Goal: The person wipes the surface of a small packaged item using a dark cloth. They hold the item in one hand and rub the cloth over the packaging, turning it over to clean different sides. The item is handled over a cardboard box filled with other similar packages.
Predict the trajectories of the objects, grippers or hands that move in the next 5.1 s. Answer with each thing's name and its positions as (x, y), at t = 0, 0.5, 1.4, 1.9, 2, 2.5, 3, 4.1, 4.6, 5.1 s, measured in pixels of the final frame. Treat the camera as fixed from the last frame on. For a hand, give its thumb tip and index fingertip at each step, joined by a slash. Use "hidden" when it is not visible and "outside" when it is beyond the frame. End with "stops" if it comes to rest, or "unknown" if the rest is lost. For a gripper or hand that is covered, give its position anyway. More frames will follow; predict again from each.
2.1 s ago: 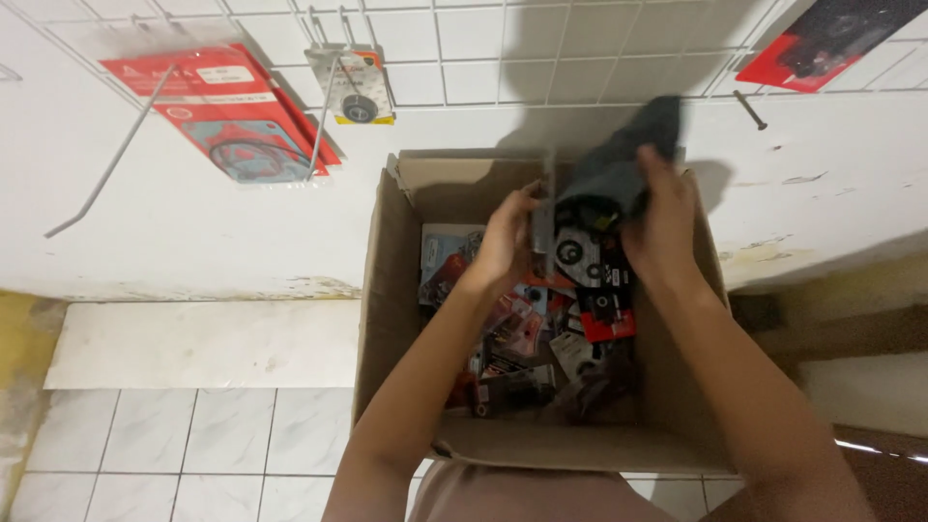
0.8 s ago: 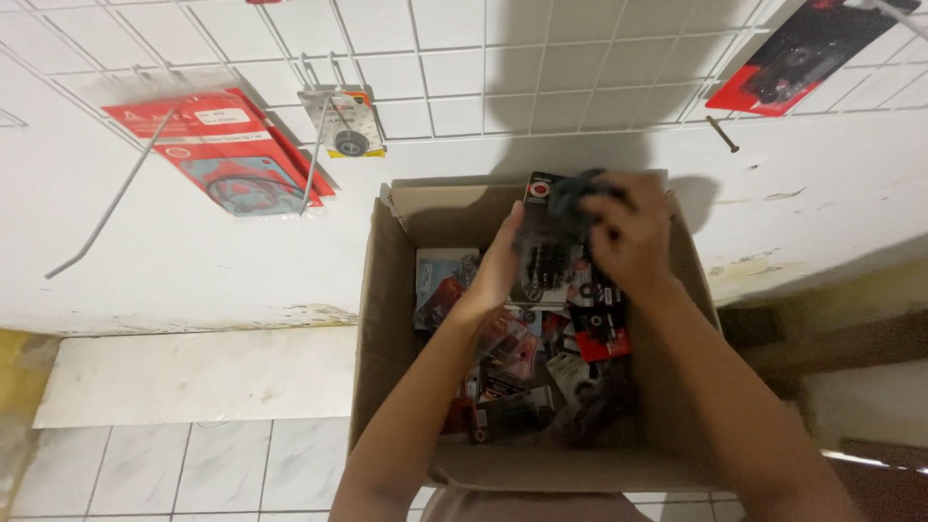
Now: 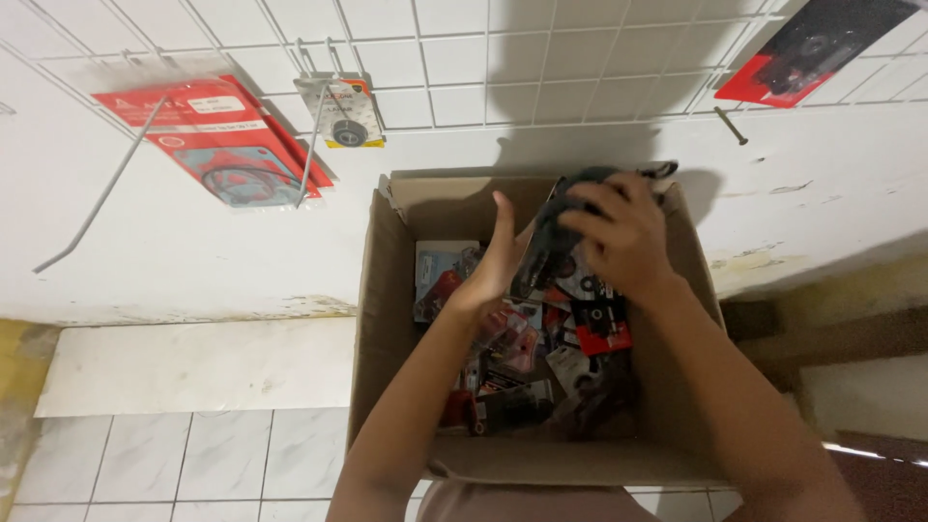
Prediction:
black blister pack of springs with white back: (539, 244) (534, 231) (526, 227) (544, 245) (549, 252) (544, 252) (541, 247) (528, 243) (533, 254) (530, 246)
dark cloth: (577, 210) (549, 240) (557, 228) (569, 207) (567, 212) (538, 229) (568, 216) (577, 222) (525, 229) (536, 221)
left hand: (510, 174)/(555, 192) (507, 183)/(542, 188) (510, 195)/(540, 202) (524, 203)/(527, 193) (538, 200)/(547, 189) (517, 198)/(531, 195) (526, 201)/(529, 189) (502, 207)/(509, 198) (515, 219)/(519, 206) (511, 221)/(512, 202)
right hand: (599, 217)/(566, 218) (544, 252)/(526, 262) (585, 238)/(568, 229) (594, 209)/(576, 190) (585, 221)/(569, 203) (557, 237)/(535, 222) (590, 225)/(573, 209) (595, 225)/(579, 210) (547, 243)/(534, 222) (554, 229)/(539, 207)

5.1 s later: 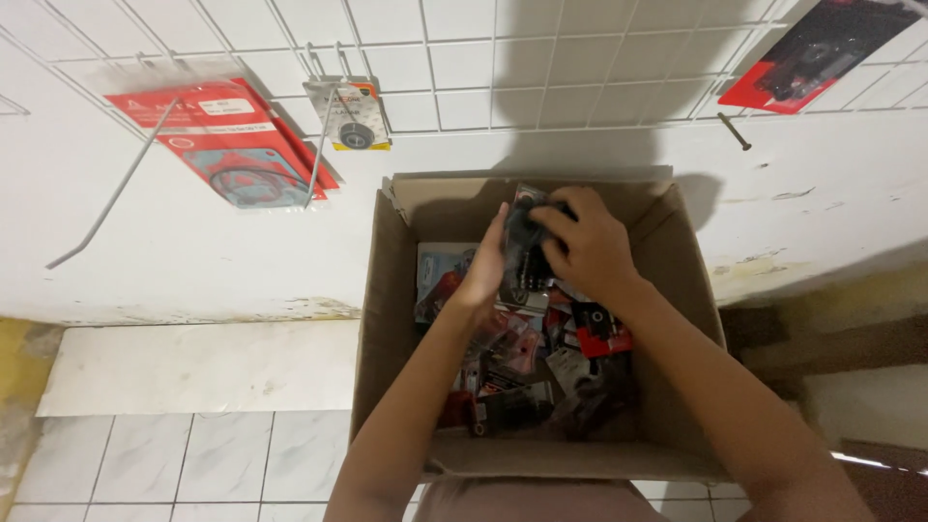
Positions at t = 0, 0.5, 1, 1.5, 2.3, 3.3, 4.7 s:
dark cloth: (534, 226) (533, 234) (534, 231) (585, 198) (577, 206) (537, 230) (531, 244)
left hand: (509, 226)/(510, 207) (506, 220)/(527, 215) (496, 197)/(529, 201) (486, 189)/(512, 201) (473, 189)/(514, 198) (491, 187)/(509, 194) (487, 197)/(498, 210)
right hand: (551, 234)/(536, 213) (555, 240)/(542, 229) (551, 238)/(543, 226) (595, 207)/(584, 192) (594, 213)/(582, 204) (560, 236)/(541, 225) (532, 244)/(542, 239)

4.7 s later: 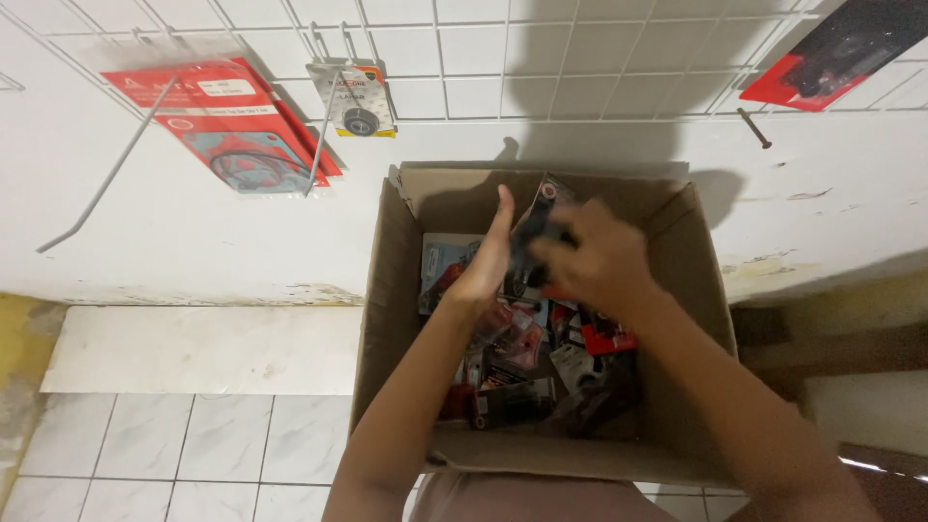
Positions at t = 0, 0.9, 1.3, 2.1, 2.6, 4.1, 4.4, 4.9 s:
black blister pack of springs with white back: (536, 239) (507, 210) (521, 223) (540, 248) (543, 245) (530, 227) (534, 233) (524, 222)
dark cloth: (539, 236) (512, 271) (563, 230) (599, 191) (555, 214) (542, 207) (564, 200) (565, 202)
left hand: (496, 187)/(506, 201) (480, 174)/(530, 183) (498, 184)/(535, 201) (523, 178)/(534, 196) (525, 194)/(533, 197) (517, 175)/(502, 182) (533, 179)/(517, 187) (491, 174)/(497, 175)
right hand: (541, 237)/(551, 231) (532, 272)/(522, 274) (576, 232)/(569, 228) (604, 199)/(594, 181) (565, 231)/(559, 210) (554, 225)/(546, 205) (571, 212)/(565, 187) (577, 217)/(566, 192)

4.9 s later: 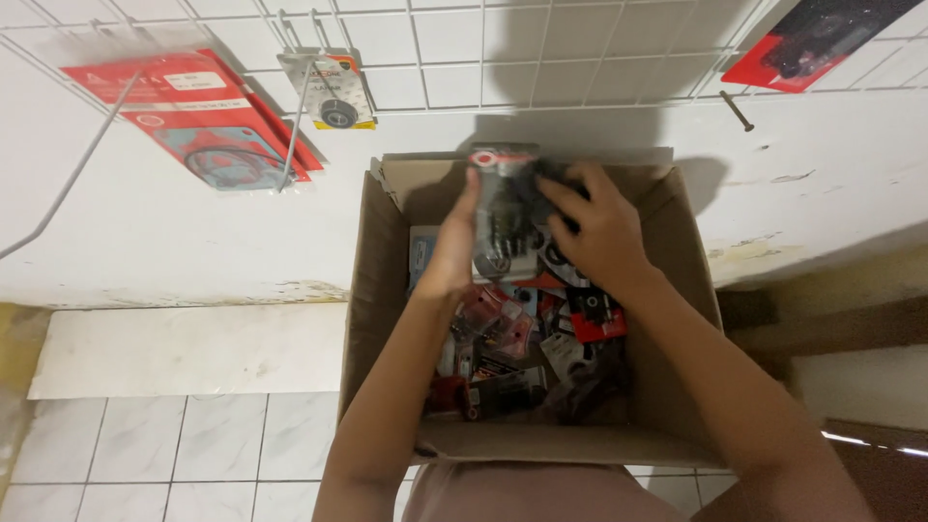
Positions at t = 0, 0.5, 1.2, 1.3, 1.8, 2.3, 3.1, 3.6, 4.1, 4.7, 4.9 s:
black blister pack of springs with white back: (505, 213) (473, 218) (496, 211) (509, 210) (518, 202) (485, 194) (494, 198) (522, 225) (519, 224) (500, 203) (489, 201)
dark cloth: (545, 191) (486, 264) (511, 221) (540, 201) (561, 225) (507, 202) (521, 194) (538, 175) (544, 163) (497, 234) (505, 206)
left hand: (468, 165)/(476, 167) (425, 167)/(471, 172) (448, 185)/(483, 190) (494, 185)/(503, 179) (486, 184)/(463, 174) (436, 169)/(511, 151) (447, 166)/(508, 159) (506, 183)/(511, 186) (501, 173)/(505, 185) (467, 174)/(512, 177) (442, 157)/(508, 163)
right hand: (558, 206)/(545, 181) (485, 281)/(478, 253) (521, 236)/(522, 215) (555, 200)/(544, 175) (512, 226)/(539, 175) (534, 221)/(517, 198) (541, 209)/(526, 191) (563, 200)/(544, 176) (571, 180)/(546, 160) (510, 245)/(497, 234) (525, 215)/(516, 202)

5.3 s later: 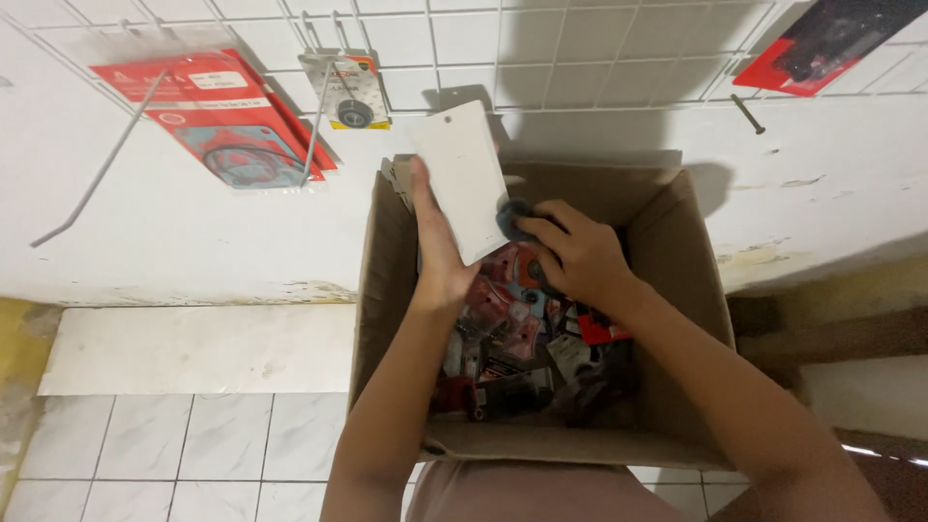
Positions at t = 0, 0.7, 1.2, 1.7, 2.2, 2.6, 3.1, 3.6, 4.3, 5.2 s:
black blister pack of springs with white back: (467, 181) (493, 188) (528, 214) (542, 235) (539, 232) (535, 232) (531, 228) (507, 211) (530, 220) (545, 252)
dark cloth: (516, 219) (517, 229) (537, 197) (549, 186) (564, 172) (550, 194) (544, 197) (523, 230) (563, 183) (554, 191)
left hand: (405, 150)/(465, 145) (440, 160)/(499, 155) (493, 167)/(495, 177) (548, 177)/(529, 182) (523, 180)/(526, 188) (513, 187)/(545, 204) (502, 177)/(537, 200) (475, 171)/(518, 179) (499, 183)/(534, 196) (530, 177)/(546, 212)
right hand: (538, 236)/(517, 219) (542, 235)/(531, 228) (562, 218)/(549, 200) (567, 203)/(546, 188) (589, 185)/(565, 175) (559, 197)/(569, 194) (548, 198)/(565, 201) (546, 234)/(536, 233) (587, 202)/(566, 184) (571, 217)/(556, 194)

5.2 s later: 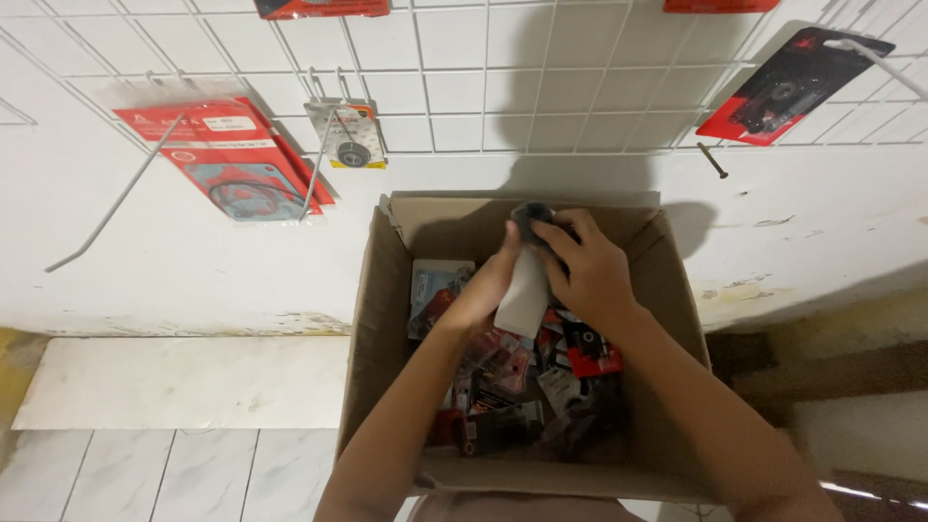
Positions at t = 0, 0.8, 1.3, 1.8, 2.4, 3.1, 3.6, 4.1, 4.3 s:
black blister pack of springs with white back: (528, 280) (537, 245) (547, 248) (522, 253) (513, 233) (632, 162) outside outside outside
dark cloth: (534, 223) (555, 216) (534, 232) (543, 220) (536, 314) (560, 314) stops
left hand: (511, 210)/(528, 243) (552, 264)/(524, 193) (543, 280)/(539, 212) (488, 197)/(522, 194) (495, 208)/(491, 194) (604, 147)/(618, 132) outside unknown
right hand: (552, 248)/(537, 226) (579, 230)/(562, 209) (555, 233)/(540, 227) (572, 228)/(550, 209) (553, 278)/(552, 279) (665, 152)/(686, 126) outside outside outside

